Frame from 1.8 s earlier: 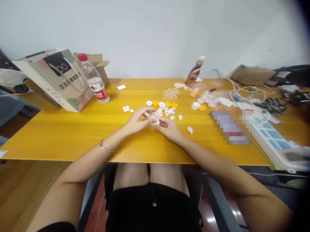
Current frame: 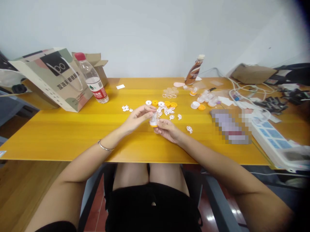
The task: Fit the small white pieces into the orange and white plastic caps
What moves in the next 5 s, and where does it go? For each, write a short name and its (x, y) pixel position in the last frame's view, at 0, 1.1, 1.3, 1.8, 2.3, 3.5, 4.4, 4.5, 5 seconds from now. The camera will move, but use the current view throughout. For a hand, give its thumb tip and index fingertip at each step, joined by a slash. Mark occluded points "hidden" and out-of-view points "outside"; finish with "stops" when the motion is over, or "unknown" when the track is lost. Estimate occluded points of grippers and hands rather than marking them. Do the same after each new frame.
orange cap with clear dome: (155, 120) (154, 120) (152, 121) (152, 124) (152, 124) (194, 93) hidden hidden hidden
small white disc: hidden hidden hidden hidden hidden hidden hidden (127, 109) (153, 129)
left hand: (154, 116)/(153, 115) (153, 118)/(151, 111) (151, 124)/(155, 118) (150, 122)/(152, 119) (151, 122)/(148, 121) (141, 110)/(143, 110) (124, 109)/(123, 109) (129, 110)/(128, 111) (152, 119)/(151, 119)
right hand: (156, 123)/(154, 125) (154, 125)/(153, 127) (151, 126)/(150, 127) (149, 128)/(146, 124) (149, 128)/(146, 123) (192, 92)/(196, 90) (178, 93)/(178, 89) (175, 96)/(174, 93) (175, 105)/(173, 102)

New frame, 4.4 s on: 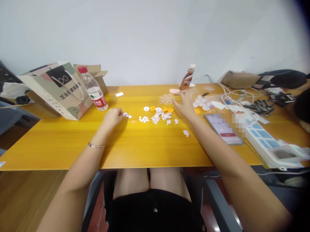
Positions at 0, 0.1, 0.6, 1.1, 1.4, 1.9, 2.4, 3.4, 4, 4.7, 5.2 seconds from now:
white round cap with centre hole: (146, 109) (146, 109) (146, 109) (147, 109) (151, 117) (152, 134) (152, 134) (150, 132) stops
small white disc: hidden (126, 115) (152, 134) (152, 134) (152, 134) hidden hidden hidden hidden hidden hidden
left hand: (123, 115)/(122, 115) (128, 116)/(127, 117) (150, 124)/(149, 125) (148, 110)/(146, 110) (152, 118)/(151, 116) (144, 124)/(144, 120) (133, 122)/(133, 124) (144, 126)/(143, 127) (151, 132)/(149, 132) (147, 132)/(150, 131) (148, 134)/(151, 133)
right hand: (174, 99)/(174, 95) (171, 102)/(170, 100) (172, 110)/(170, 108) (170, 112)/(170, 110) (170, 110)/(171, 109) (171, 108)/(172, 108) (168, 109)/(166, 110) (150, 136)/(149, 130) (149, 136)/(148, 127) (150, 137)/(149, 130) (149, 136)/(150, 132)

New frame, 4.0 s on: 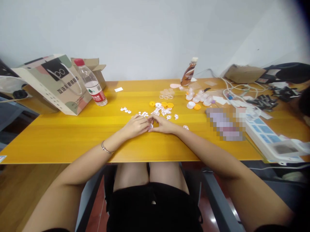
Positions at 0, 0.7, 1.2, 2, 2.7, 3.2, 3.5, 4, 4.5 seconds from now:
white round cap with centre hole: (151, 127) (149, 126) (151, 126) (150, 127) (148, 128) (148, 119) stops
left hand: (150, 127)/(148, 127) (146, 127)/(149, 126) (147, 129)/(150, 128) (147, 130)/(150, 129) (148, 126)/(147, 127) (146, 120)/(146, 120) (146, 119)/(147, 120) (140, 117)/(142, 117) (141, 118)/(141, 119)
right hand: (149, 132)/(147, 122) (149, 132)/(148, 126) (149, 131)/(150, 128) (149, 129)/(148, 127) (148, 131)/(150, 129) (147, 123)/(146, 116) (146, 123)/(147, 116) (148, 121)/(149, 115) (147, 124)/(147, 116)

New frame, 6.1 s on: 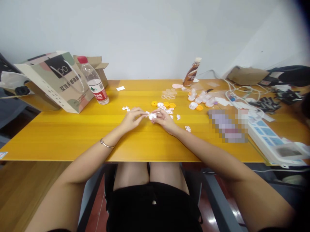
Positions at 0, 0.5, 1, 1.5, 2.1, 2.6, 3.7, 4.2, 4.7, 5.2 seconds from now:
white round cap with centre hole: (153, 117) (153, 116) (152, 118) (160, 110) (161, 109) (152, 118) (150, 122) (150, 123) (150, 123) (152, 121)
left hand: (145, 116)/(148, 116) (146, 120)/(146, 122) (144, 121)/(147, 121) (140, 116)/(144, 112) (142, 116)/(142, 119) (141, 116)/(143, 117) (148, 120)/(148, 121) (150, 121)/(147, 123) (151, 121)/(146, 117) (149, 116)/(147, 118)
right hand: (152, 119)/(153, 114) (152, 120)/(153, 114) (151, 122)/(152, 114) (157, 113)/(160, 107) (159, 112)/(161, 106) (152, 123)/(151, 115) (149, 125)/(150, 117) stops

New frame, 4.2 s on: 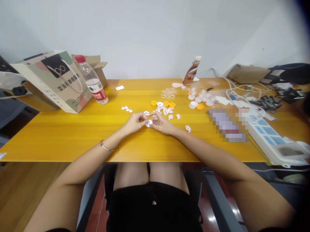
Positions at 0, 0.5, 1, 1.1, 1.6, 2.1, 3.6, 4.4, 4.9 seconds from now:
white round cap with centre hole: (149, 123) (149, 123) (151, 121) (151, 121) (168, 103) (164, 105) (154, 116) hidden hidden
orange round cap: (166, 104) (166, 104) (166, 104) (166, 104) (164, 102) (163, 99) (152, 116) (151, 121) (156, 125)
white plastic cap: (193, 104) (193, 104) (193, 104) (193, 104) (193, 104) (193, 104) (193, 104) (189, 104) (170, 104)
orange round cap: (200, 106) (200, 106) (200, 106) (200, 106) (200, 106) (200, 106) (200, 106) (185, 104) (176, 103)
left hand: (149, 121)/(146, 123) (150, 121)/(145, 117) (149, 116)/(147, 118) (148, 116)/(147, 117) (159, 105)/(161, 103) (163, 103)/(163, 102) (155, 119)/(151, 115) (152, 125)/(153, 122) (159, 130)/(160, 125)
right hand: (148, 126)/(150, 117) (149, 126)/(149, 120) (150, 126)/(151, 118) (150, 126)/(151, 118) (165, 104)/(170, 100) (160, 108)/(166, 102) (151, 120)/(152, 115) (182, 109)/(186, 107) (174, 108)/(175, 108)

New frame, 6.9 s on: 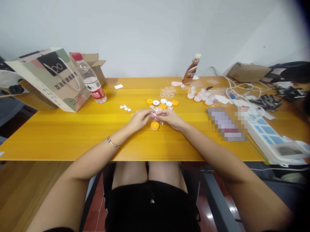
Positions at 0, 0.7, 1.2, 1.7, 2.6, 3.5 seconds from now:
right hand: (154, 117)/(155, 116) (157, 113)/(159, 113) (159, 111)/(160, 106) (157, 112)/(160, 109) (154, 113)/(156, 110) (154, 113)/(155, 110)

